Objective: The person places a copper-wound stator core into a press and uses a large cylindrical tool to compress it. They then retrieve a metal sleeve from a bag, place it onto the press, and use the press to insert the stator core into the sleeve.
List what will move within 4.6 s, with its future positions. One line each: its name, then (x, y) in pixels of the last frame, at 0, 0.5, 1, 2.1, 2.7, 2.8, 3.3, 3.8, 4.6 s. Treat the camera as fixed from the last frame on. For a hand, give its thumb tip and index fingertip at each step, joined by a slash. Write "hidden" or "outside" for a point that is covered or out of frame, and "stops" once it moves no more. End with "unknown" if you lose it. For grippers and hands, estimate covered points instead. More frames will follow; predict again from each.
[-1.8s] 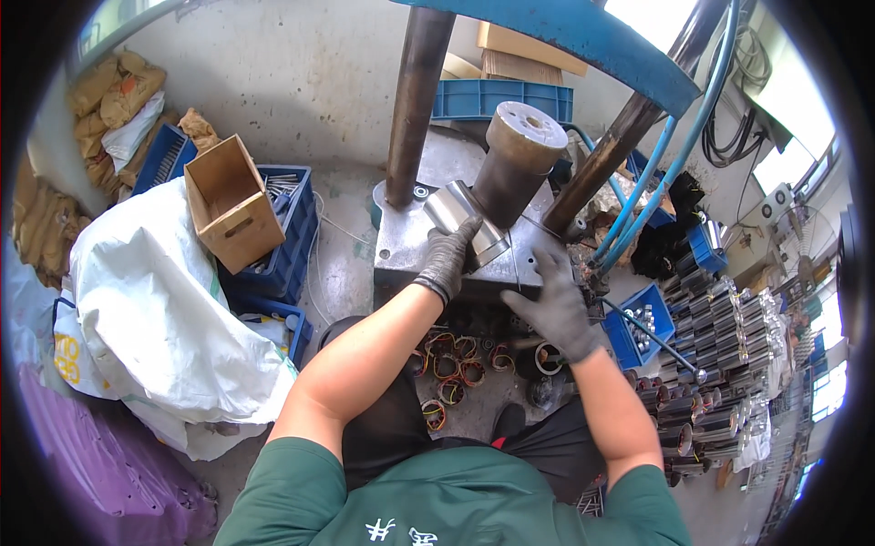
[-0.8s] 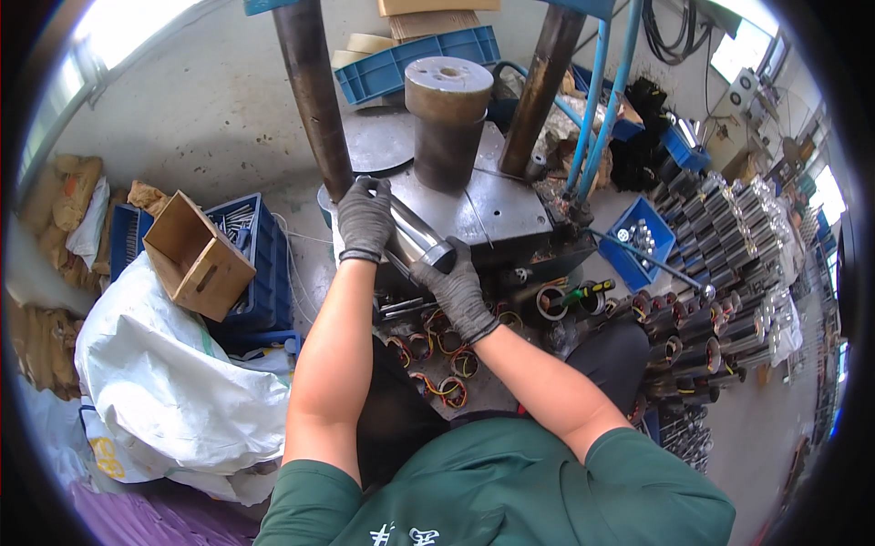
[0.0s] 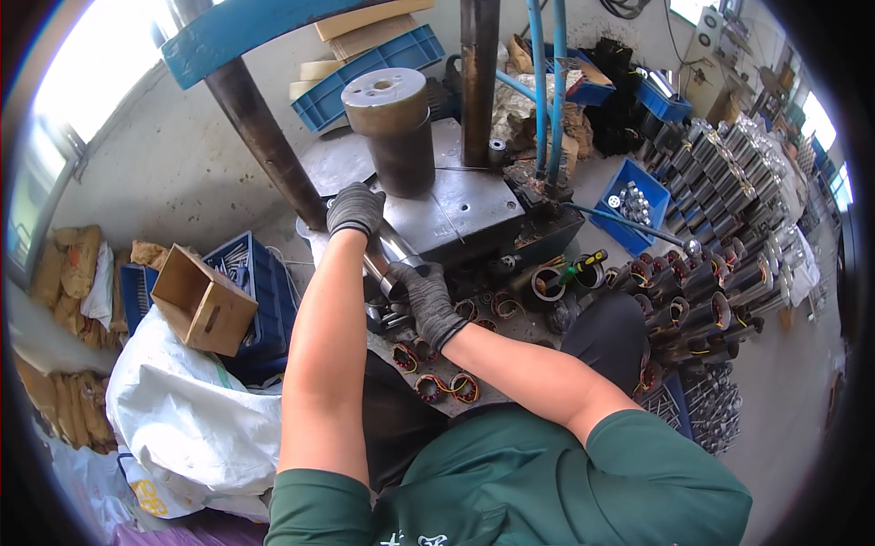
shiny steel sleeve with stator inside: (381, 248) (378, 248) (381, 247) (520, 340) (667, 403) (646, 433) (617, 437) (620, 426) hidden
short cylindrical steel press tool: (409, 273) (469, 253) (413, 62) (388, 75) stops
left hand: (384, 193)/(364, 202) (362, 189)/(347, 201) (345, 196)/(340, 205) (520, 331)/(539, 311) (466, 273)/(480, 263) (475, 294)/(484, 283) (466, 317)/(466, 311) (471, 322)/(473, 311) (441, 241)/(434, 230)
right hand: (392, 266)/(415, 266) (495, 263)/(467, 255) (401, 88)/(430, 57) (521, 350)/(511, 331) (671, 425)/(668, 425) (646, 450)/(644, 452) (613, 445)/(617, 441) (646, 430)/(646, 428) (487, 359)/(487, 351)

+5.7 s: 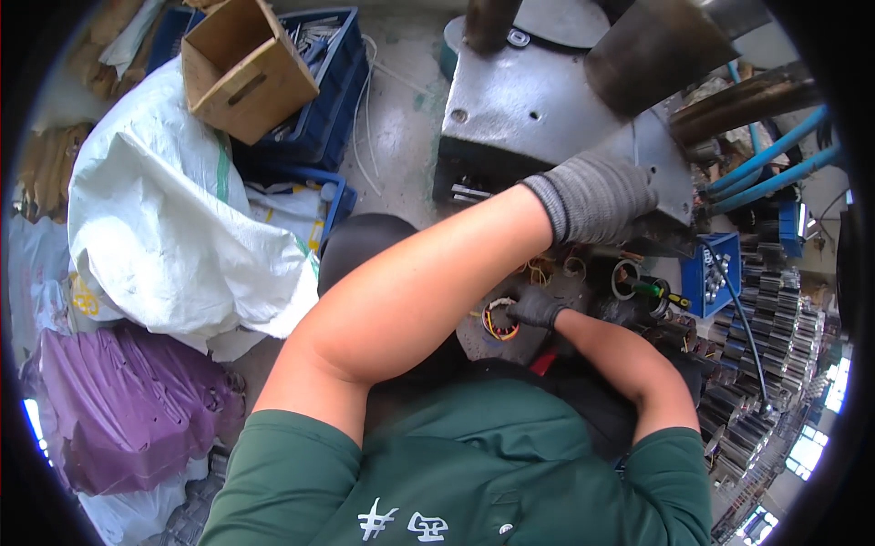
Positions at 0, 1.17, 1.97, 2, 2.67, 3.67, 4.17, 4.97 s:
copper-wound stator core with colored leads: (502, 319) (687, 265) (684, 245) (683, 242) (686, 240) (654, 262) (729, 264) (680, 255)
thin white tie strip: hidden hidden (662, 235) (661, 232) (702, 226) (639, 202) (605, 191) hidden
left hand: (633, 228)/(633, 207) (575, 97)/(585, 53) (658, 294)/(683, 189) (659, 292)/(683, 184) (660, 283)/(682, 181) (648, 243)/(649, 232) (601, 119)/(602, 115) (660, 248)/(676, 233)
right hand: (506, 309)/(502, 295) (731, 246)/(716, 227) (719, 237)/(706, 206) (719, 237)/(706, 207) (651, 274)/(704, 202) (623, 286)/(656, 211) (763, 277)/(719, 227) (708, 239)/(668, 219)

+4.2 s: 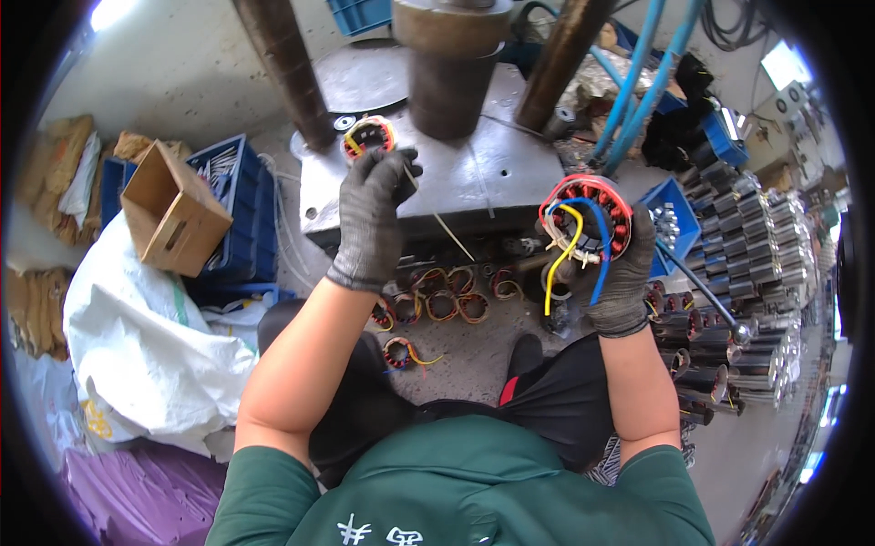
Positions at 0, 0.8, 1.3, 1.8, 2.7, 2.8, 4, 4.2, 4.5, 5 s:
copper-wound stator core with colored leads: (585, 220) (533, 239) (513, 247) (511, 250) (526, 234) (525, 240) (519, 221) (515, 222) (507, 218) (517, 234)
left hand: (403, 162)/(411, 156) (507, 243)/(517, 221) (503, 249)/(496, 214) (509, 248)/(501, 211) (500, 275)/(519, 217) (501, 280)/(515, 225) (515, 258)/(498, 218) (516, 262)/(496, 221) (512, 243)/(502, 219) (525, 277)/(497, 234)
right hand: (648, 207)/(573, 188) (574, 205)/(523, 211) (520, 272)/(496, 225) (507, 274)/(501, 213) (542, 246)/(510, 216) (542, 248)/(505, 218) (514, 226)/(524, 202) (509, 226)/(513, 200) (510, 221)/(504, 201) (500, 242)/(499, 214)

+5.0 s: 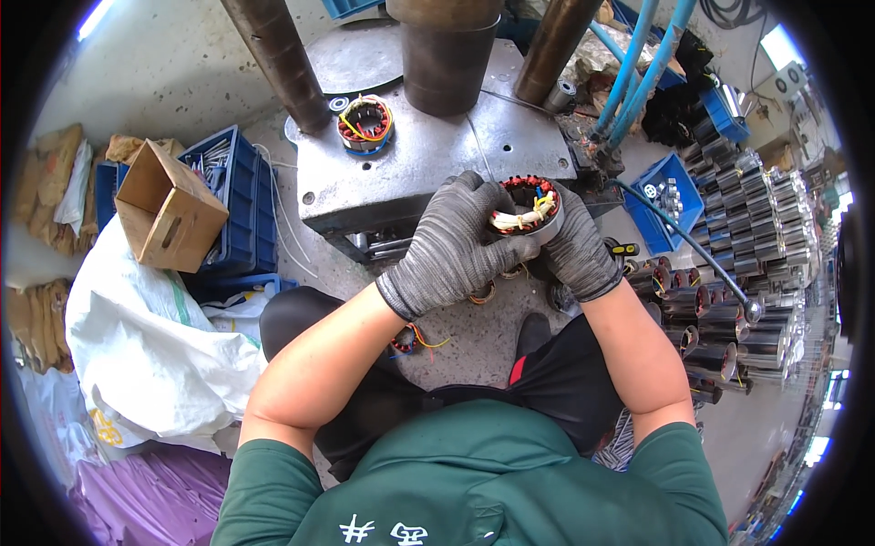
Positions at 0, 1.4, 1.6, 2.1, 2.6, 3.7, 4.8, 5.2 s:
copper-wound stator core with colored leads: (525, 210) (420, 117) (409, 113) (425, 111) (425, 112) (402, 109) outside outside
blue press lever with metal knob: (689, 239) (689, 239) (689, 239) (689, 239) (689, 239) (686, 211) (691, 173) (692, 179)
left hand: (536, 255)/(505, 211) (350, 115)/(423, 107) (335, 113)/(428, 102) (337, 111)/(448, 101) (341, 113)/(451, 105) (330, 111)/(433, 86) outside outside
right hand: (508, 219)/(506, 191) (518, 244)/(507, 209) (525, 244)/(511, 216) (507, 276)/(496, 245) (501, 292)/(491, 268) (768, 242)/(777, 232) (763, 164)/(776, 175) (763, 166)/(776, 177)

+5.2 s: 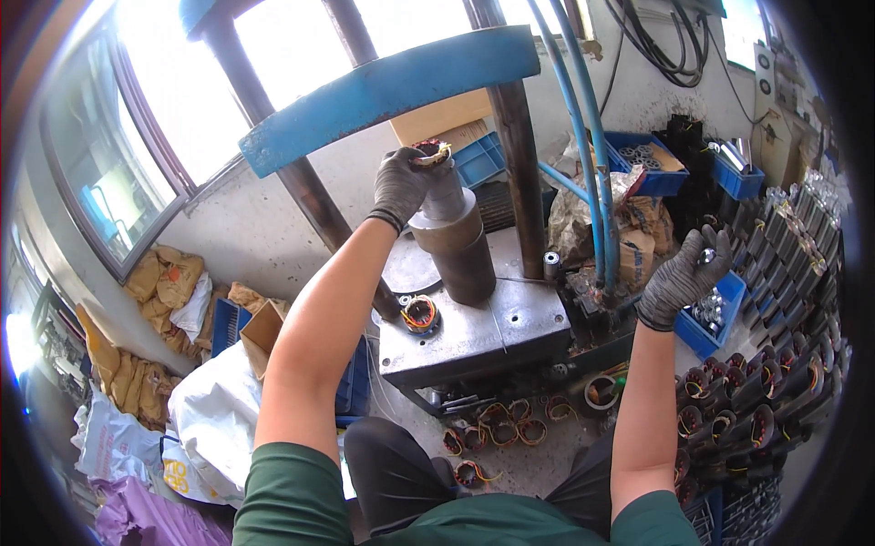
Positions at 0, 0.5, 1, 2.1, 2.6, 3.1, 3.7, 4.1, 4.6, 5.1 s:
shiny steel sleeve: hidden hidden hidden hidden hidden (379, 420) (406, 303) (392, 308) (467, 144) (418, 126)
blue press lever with metal knob: (638, 289) (638, 296) (634, 302) (642, 352) (642, 352) (656, 340) (653, 326) (653, 336) (641, 333) (653, 335)
left hand: (439, 169)/(420, 159) (442, 170)/(424, 161) (442, 171)/(424, 161) (394, 477)/(389, 469) (406, 505)/(390, 494) (373, 426)/(364, 421) (417, 321)/(383, 298) (405, 317)/(385, 297) (466, 179)/(436, 122) (434, 132)/(407, 128)
right hand: (698, 232)/(718, 229) (700, 234)/(720, 231) (699, 239)/(721, 236) (612, 365)/(595, 356) (630, 379)/(625, 357) (700, 339)/(700, 321) (690, 324)/(689, 304) (680, 353)/(679, 328) (659, 375)/(660, 350) (657, 381)/(664, 361)

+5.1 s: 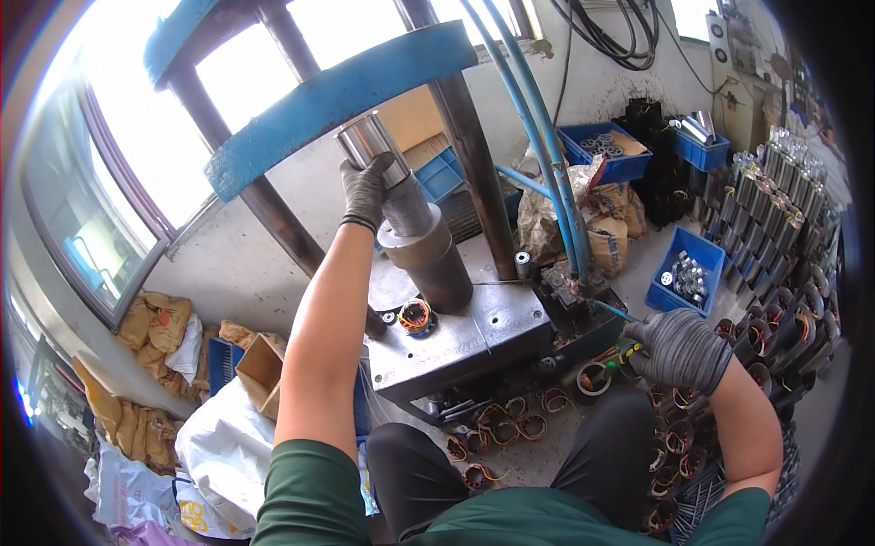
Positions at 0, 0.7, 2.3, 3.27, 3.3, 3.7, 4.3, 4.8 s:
shiny steel sleeve: (373, 150) (373, 152) (389, 158) (369, 174) (367, 174) (375, 177) (359, 184) (380, 192)
blue press lever with metal knob: (625, 315) (623, 319) (618, 340) (618, 341) (620, 342) (628, 341) (595, 244) (633, 343)
left hand: (389, 154)/(364, 153) (395, 160)/(366, 155) (424, 190)/(385, 174) (396, 203)/(367, 187) (394, 203)/(365, 187) (397, 198)/(371, 183) (373, 199)/(371, 190) (364, 187)/(384, 185)
right hand: (636, 359)/(641, 338) (638, 366)/(644, 348) (647, 389)/(651, 379) (630, 401)/(646, 395) (628, 402)/(646, 396) (631, 401)/(650, 399) (584, 192)/(604, 165) (639, 408)/(647, 403)

